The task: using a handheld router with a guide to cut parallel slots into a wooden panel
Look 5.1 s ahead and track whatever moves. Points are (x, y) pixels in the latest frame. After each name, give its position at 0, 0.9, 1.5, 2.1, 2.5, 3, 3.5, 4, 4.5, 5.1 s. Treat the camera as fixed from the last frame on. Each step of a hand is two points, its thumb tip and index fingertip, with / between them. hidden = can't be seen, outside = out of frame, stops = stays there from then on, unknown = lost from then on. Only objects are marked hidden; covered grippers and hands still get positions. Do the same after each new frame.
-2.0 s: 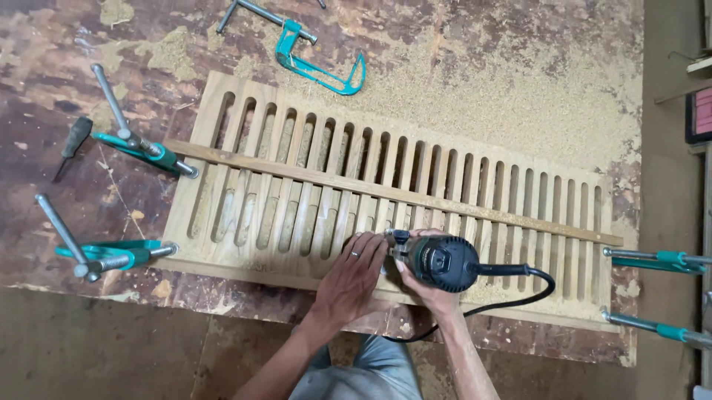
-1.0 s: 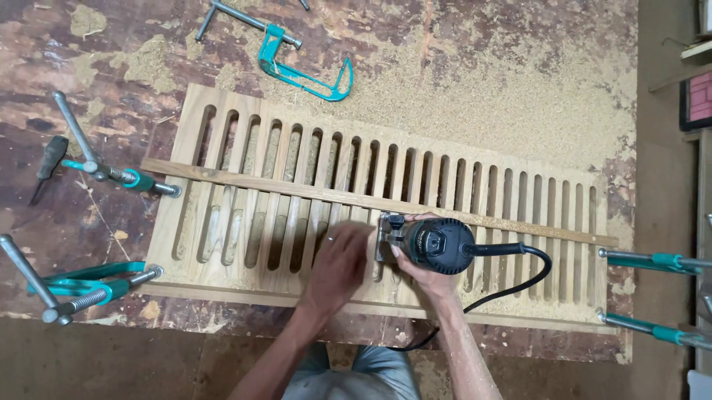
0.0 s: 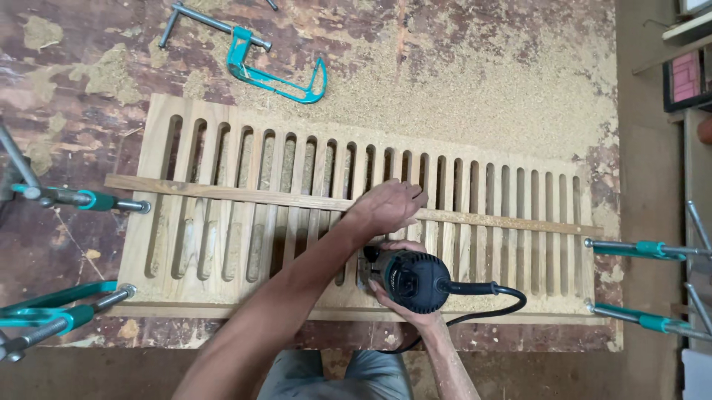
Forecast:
black and teal corded handheld router: (405, 278) (411, 247) (412, 237) (414, 264) (406, 291) (407, 302) (411, 262) (416, 242) (417, 239) (416, 278)
left hand: (415, 227)/(412, 203) (366, 275)/(365, 244) (371, 264)/(369, 235) (369, 290)/(364, 260) (358, 298)/(358, 274) (362, 300)/(360, 278) (366, 275)/(365, 241) (371, 265)/(367, 237) (369, 270)/(369, 241) (366, 297)/(366, 274)
right hand: (367, 284)/(390, 249) (370, 254)/(392, 225) (376, 253)/(398, 224) (378, 266)/(398, 248) (374, 299)/(394, 266) (373, 298)/(392, 270) (378, 265)/(397, 237) (377, 245)/(397, 225) (379, 245)/(400, 225) (377, 286)/(398, 261)

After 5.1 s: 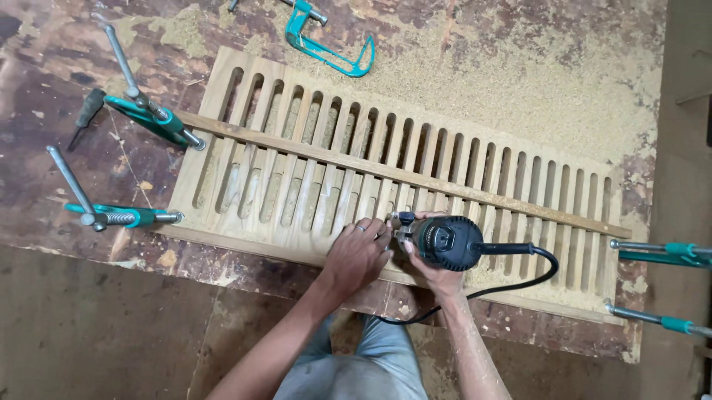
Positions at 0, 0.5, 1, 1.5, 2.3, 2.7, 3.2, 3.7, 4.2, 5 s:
black and teal corded handheld router: (441, 240) (441, 228) (437, 252) (437, 228) (436, 258) (432, 253) (441, 201) (444, 205) (436, 247) (445, 170)
left hand: (390, 254)/(392, 234) (392, 293)/(392, 229) (381, 282)/(383, 238) (389, 296)/(391, 279) (362, 279)/(383, 223) (382, 283)/(389, 221) (395, 229)/(397, 210) (398, 231)/(397, 212) (396, 263)/(392, 239) (402, 240)/(397, 223)
right hand: (403, 242)/(426, 220) (403, 234)/(422, 215) (401, 255)/(422, 234) (409, 239)/(426, 221) (398, 256)/(420, 233) (394, 249)/(417, 229) (408, 206)/(426, 188) (410, 209)/(433, 192) (399, 245)/(421, 228) (418, 162)/(437, 161)

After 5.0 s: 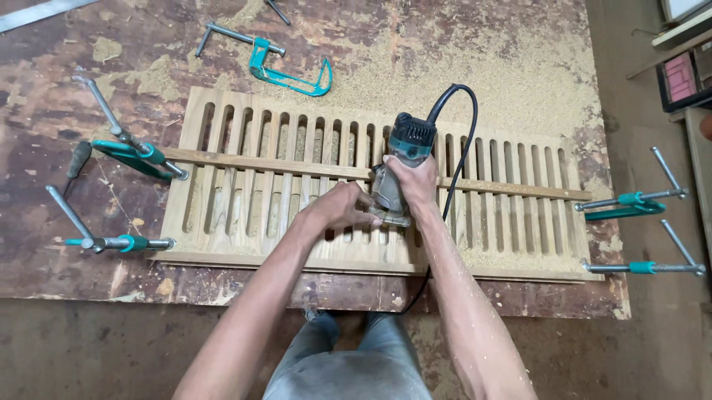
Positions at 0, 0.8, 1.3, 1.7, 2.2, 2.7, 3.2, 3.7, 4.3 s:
black and teal corded handheld router: (404, 161) (419, 176) (424, 184) (429, 196) stops
left hand: (376, 229)/(370, 216) (400, 243)/(390, 228) (393, 247)/(385, 228) (395, 254)/(388, 231) (393, 249)/(387, 226) (391, 247)/(387, 221) (387, 243)/(384, 218) (388, 237)/(384, 213) (389, 230)/(384, 208)
right hand: (379, 159)/(398, 156) (393, 172)/(410, 172) (396, 181)/(412, 179) (397, 198)/(414, 190) (401, 205)/(438, 187) (402, 202)/(434, 181) (401, 206)/(428, 184) (404, 203)/(437, 185) (397, 202)/(431, 185)

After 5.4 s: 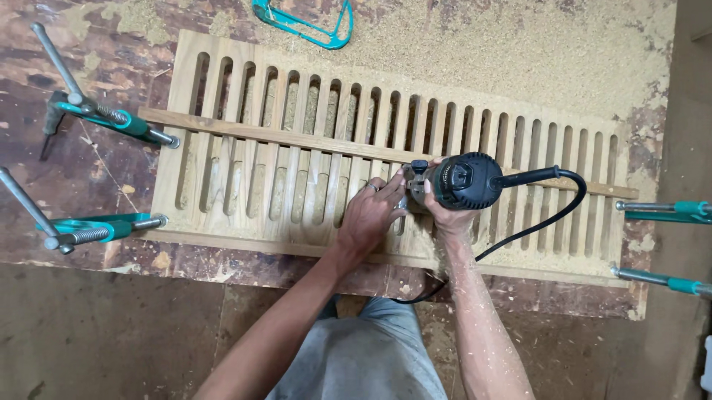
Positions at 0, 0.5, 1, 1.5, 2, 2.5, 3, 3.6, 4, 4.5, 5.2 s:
black and teal corded handheld router: (456, 183) (457, 184) (463, 184) (462, 184) (461, 195) (459, 205) (459, 203) (457, 222) (460, 210) (458, 223) (458, 211)
left hand: (408, 216)/(405, 189) (408, 216)/(406, 192) (410, 216)/(410, 195) (417, 280)/(410, 195) (415, 281)/(406, 203) (415, 262)/(407, 211) (422, 279)/(411, 198) (425, 285)/(410, 203) (420, 280)/(411, 195) (421, 283)/(411, 201) (390, 254)/(387, 224)
right hand: (417, 177)/(456, 161) (418, 181)/(442, 166) (422, 184)/(446, 166) (421, 185)/(446, 166) (418, 198)/(443, 177) (417, 210)/(442, 190) (419, 209)/(440, 191) (413, 226)/(434, 207) (418, 217)/(437, 200) (414, 227)/(434, 210) (417, 217)/(438, 198)

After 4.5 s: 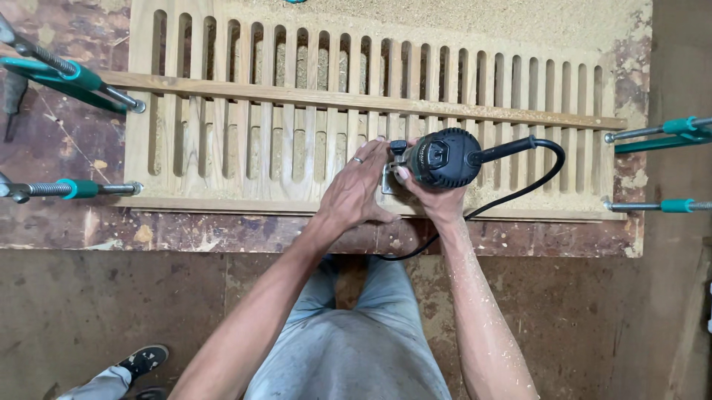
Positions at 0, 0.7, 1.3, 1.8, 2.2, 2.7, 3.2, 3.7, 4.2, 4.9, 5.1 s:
black and teal corded handheld router: (436, 160) (434, 146) (435, 145) (436, 150) (437, 165) (437, 168) (435, 178) (432, 178) (430, 177) (433, 165) (432, 159)
left hand: (405, 227)/(388, 146) (373, 204)/(366, 172) (385, 216)/(382, 208) (392, 225)/(379, 140) (391, 226)/(387, 148) (391, 223)/(387, 152) (395, 227)/(388, 157) (394, 224)/(385, 159) (387, 225)/(382, 158) (389, 231)/(380, 154) (393, 230)/(380, 150)
right hand: (392, 170)/(410, 149) (394, 158)/(413, 135) (395, 160)/(412, 137) (394, 163)/(412, 139) (394, 177)/(411, 153) (396, 180)/(413, 158) (393, 184)/(413, 161) (391, 181)/(410, 159) (383, 187)/(410, 159) (387, 177)/(415, 149) (380, 169)/(407, 142)

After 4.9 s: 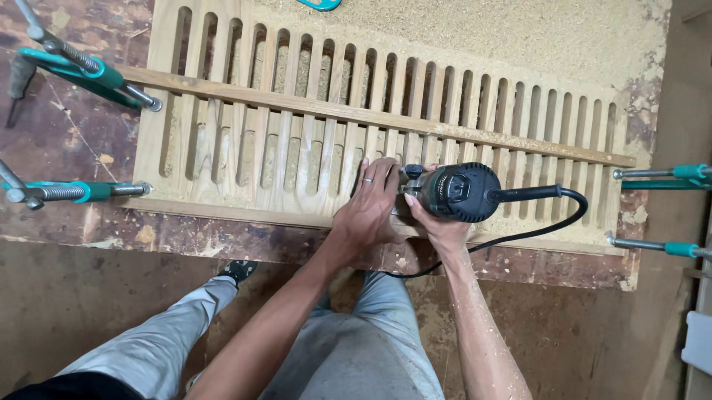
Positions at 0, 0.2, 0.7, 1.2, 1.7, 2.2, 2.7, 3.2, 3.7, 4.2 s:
black and teal corded handheld router: (453, 191) (453, 185) (455, 169) (453, 184) (456, 167) (456, 158) (459, 149) (462, 147) (463, 155) (460, 186)
left hand: (401, 252)/(400, 174) (406, 252)/(400, 171) (406, 246)/(399, 168) (396, 239)/(397, 172) (393, 240)/(395, 170) (395, 246)/(397, 166) (395, 246)/(397, 165) (399, 190)/(402, 158) (418, 221)/(404, 165) (401, 247)/(398, 189)
right hand: (405, 198)/(437, 174) (399, 191)/(430, 167) (402, 176)/(429, 153) (405, 192)/(430, 169) (408, 173)/(435, 150) (403, 163)/(434, 139) (407, 157)/(439, 131) (410, 156)/(440, 127) (420, 160)/(454, 133) (417, 186)/(445, 161)

